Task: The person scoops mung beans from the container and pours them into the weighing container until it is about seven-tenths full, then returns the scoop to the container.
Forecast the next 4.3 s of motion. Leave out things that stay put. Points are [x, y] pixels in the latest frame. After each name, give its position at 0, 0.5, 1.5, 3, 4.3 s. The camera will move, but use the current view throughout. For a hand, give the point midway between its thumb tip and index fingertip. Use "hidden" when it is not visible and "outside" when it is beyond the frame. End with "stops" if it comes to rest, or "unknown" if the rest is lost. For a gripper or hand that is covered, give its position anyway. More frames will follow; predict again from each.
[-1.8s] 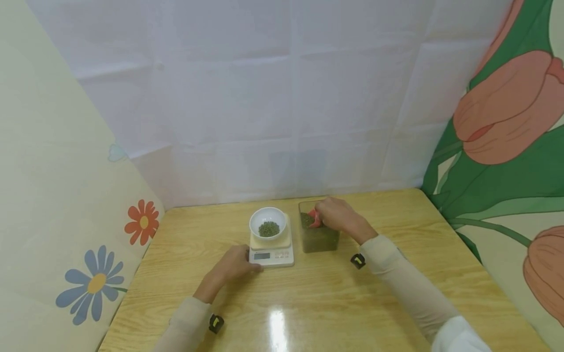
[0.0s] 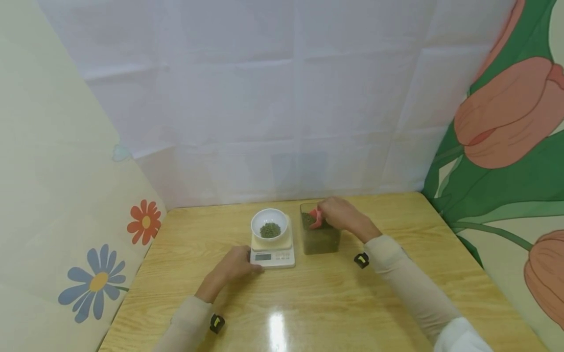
right hand: [325, 218] [326, 216] [327, 217] [332, 213] [337, 209]

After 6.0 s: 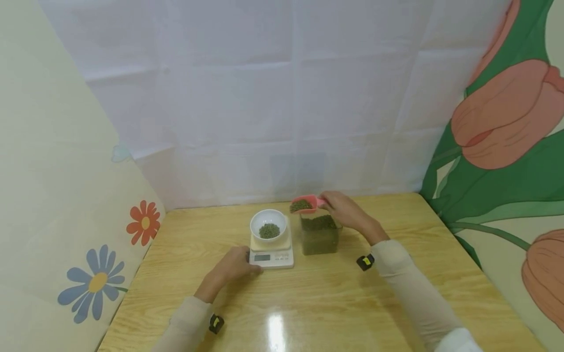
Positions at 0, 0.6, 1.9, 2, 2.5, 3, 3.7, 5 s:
red plastic scoop: [305, 204] [296, 206] [289, 209] [289, 209] [289, 209] [287, 210] stops
right hand: [321, 206] [313, 206] [305, 210] [304, 210] [303, 210] [302, 209] stops

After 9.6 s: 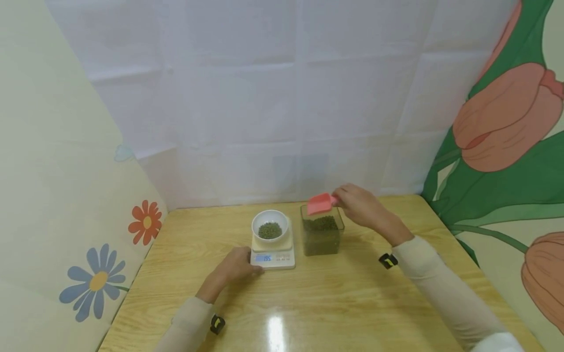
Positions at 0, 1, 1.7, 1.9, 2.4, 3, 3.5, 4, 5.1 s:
red plastic scoop: [320, 203] [329, 211] [327, 216] [327, 217] [327, 219] [326, 219] stops
right hand: [336, 203] [343, 210] [341, 214] [341, 216] [342, 218] [339, 218] [337, 219] stops

